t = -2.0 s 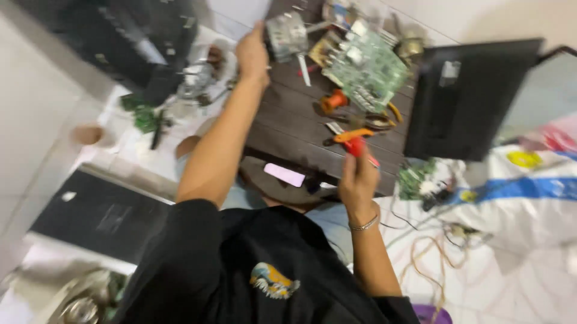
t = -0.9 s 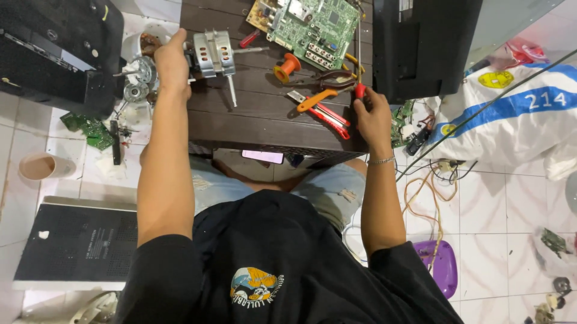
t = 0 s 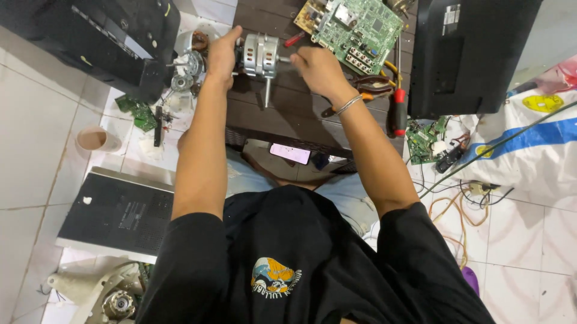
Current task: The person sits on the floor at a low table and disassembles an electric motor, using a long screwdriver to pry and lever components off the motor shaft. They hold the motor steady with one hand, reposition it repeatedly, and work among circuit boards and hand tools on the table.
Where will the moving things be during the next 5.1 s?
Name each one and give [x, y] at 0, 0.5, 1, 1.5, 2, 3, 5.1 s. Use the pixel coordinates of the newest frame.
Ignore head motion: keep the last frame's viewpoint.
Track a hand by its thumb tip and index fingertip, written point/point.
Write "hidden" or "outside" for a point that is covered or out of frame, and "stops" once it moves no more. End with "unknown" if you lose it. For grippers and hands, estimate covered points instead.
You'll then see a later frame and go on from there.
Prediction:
silver electric motor: [260, 56] [260, 56] [264, 63] [266, 56] [262, 52] [270, 58] [269, 71]
left hand: [237, 31]/[243, 35] [237, 30]/[242, 31] [242, 32]/[248, 46] [241, 24]/[245, 43] [241, 26]/[244, 38] [256, 52]/[257, 23] unknown
right hand: [294, 61]/[303, 68] [292, 65]/[298, 63] [295, 51]/[298, 53] outside [329, 20]/[333, 19] [349, 169]/[348, 165] [285, 47]/[286, 51]

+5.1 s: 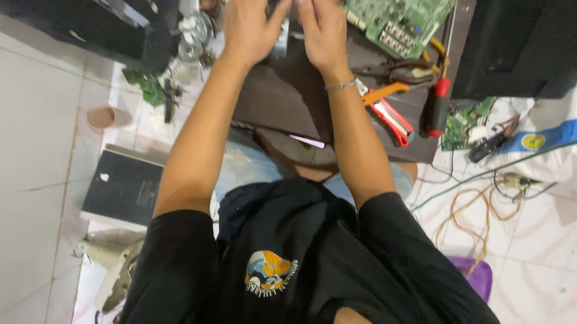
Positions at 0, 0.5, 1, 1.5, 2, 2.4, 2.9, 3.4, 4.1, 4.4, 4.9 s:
silver electric motor: [280, 34] [283, 21] [282, 16] [283, 16] [284, 17] [286, 19] [284, 14] [283, 11] [279, 17] stops
right hand: [301, 1]/[303, 7] outside outside outside outside outside outside outside outside stops

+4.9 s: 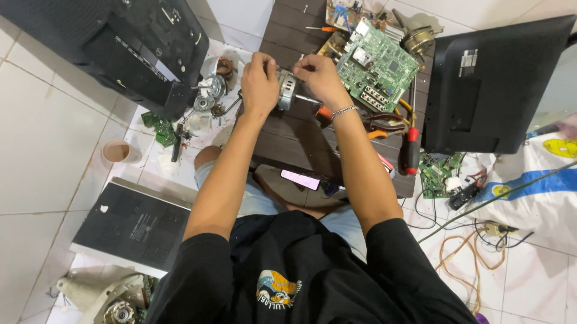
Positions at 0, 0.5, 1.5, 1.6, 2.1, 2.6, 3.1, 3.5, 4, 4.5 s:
long screwdriver with red and black handle: [414, 115] [414, 115] [428, 133] [434, 147] [399, 123] [370, 119] [372, 115] [370, 114] stops
left hand: [272, 67]/[271, 64] [272, 66]/[270, 65] [228, 58]/[231, 53] [230, 58]/[231, 53] [269, 60]/[269, 56] [281, 69]/[283, 58] [282, 70]/[283, 59] [281, 75]/[284, 67] [274, 83]/[277, 65] [292, 104]/[277, 68]
right hand: [295, 73]/[294, 76] [292, 74]/[295, 77] [426, 159]/[424, 153] [431, 176]/[429, 170] [417, 159]/[413, 143] [400, 141]/[391, 125] [401, 133]/[390, 119] [400, 133]/[389, 119] stops

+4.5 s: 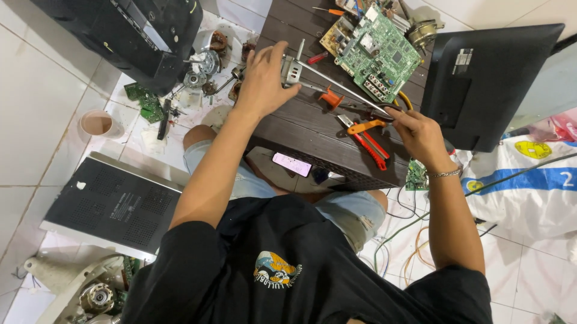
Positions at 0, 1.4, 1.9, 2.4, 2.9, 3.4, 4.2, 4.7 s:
silver electric motor: [287, 72] [292, 76] [294, 75] [297, 73] [305, 72] stops
long screwdriver with red and black handle: [370, 104] [370, 105] [380, 105] [401, 104] [411, 112] [417, 104] [484, 224] [441, 214]
left hand: [295, 85]/[284, 45] [302, 76]/[289, 61] [303, 77]/[291, 61] [305, 78]/[298, 58] [310, 75]/[303, 57] [312, 77]/[308, 58] [311, 82]/[304, 49] [315, 79]/[302, 51]
right hand: [396, 124]/[388, 111] [390, 119]/[391, 116] [383, 107]/[383, 104] [372, 99]/[377, 99] [369, 95]/[370, 90] [364, 85]/[365, 86] [510, 204]/[501, 195] [395, 235]/[417, 227]

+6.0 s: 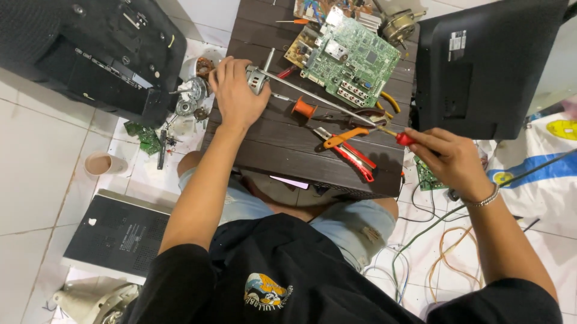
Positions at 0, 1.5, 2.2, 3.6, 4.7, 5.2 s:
long screwdriver with red and black handle: [361, 118] [359, 105] [419, 128] [408, 112] stops
left hand: [265, 84]/[250, 64] [262, 80]/[248, 60] [270, 66]/[244, 42] [261, 34]/[261, 23] [297, 106]/[296, 109] [298, 102]/[299, 106]
right hand: [412, 150]/[406, 130] [425, 119]/[420, 128] [413, 174]/[423, 165] [426, 146]/[427, 137] [322, 113]/[322, 110] [316, 110]/[318, 103]

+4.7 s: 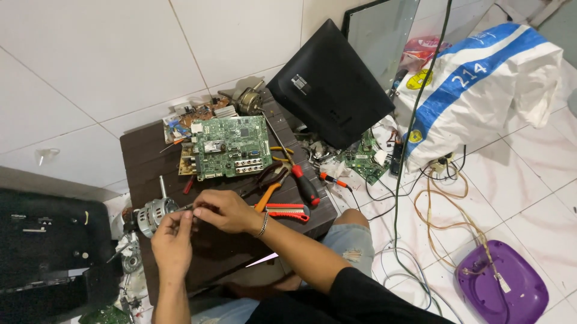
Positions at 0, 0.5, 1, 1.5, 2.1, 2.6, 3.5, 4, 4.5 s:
left hand: [187, 215]/[190, 217] [187, 212]/[192, 212] [177, 212]/[187, 213] [164, 217]/[181, 225] [166, 228]/[185, 233] [129, 246]/[146, 243] [127, 238]/[137, 237] [120, 244]/[127, 238] [119, 244]/[121, 239]
right hand: [200, 212]/[200, 209] [195, 213]/[195, 206] [186, 216]/[183, 213] [171, 227]/[167, 226] [174, 236]/[168, 232] [164, 224]/[161, 224] [147, 229]/[148, 227] [149, 227]/[148, 226] [146, 230]/[149, 227]

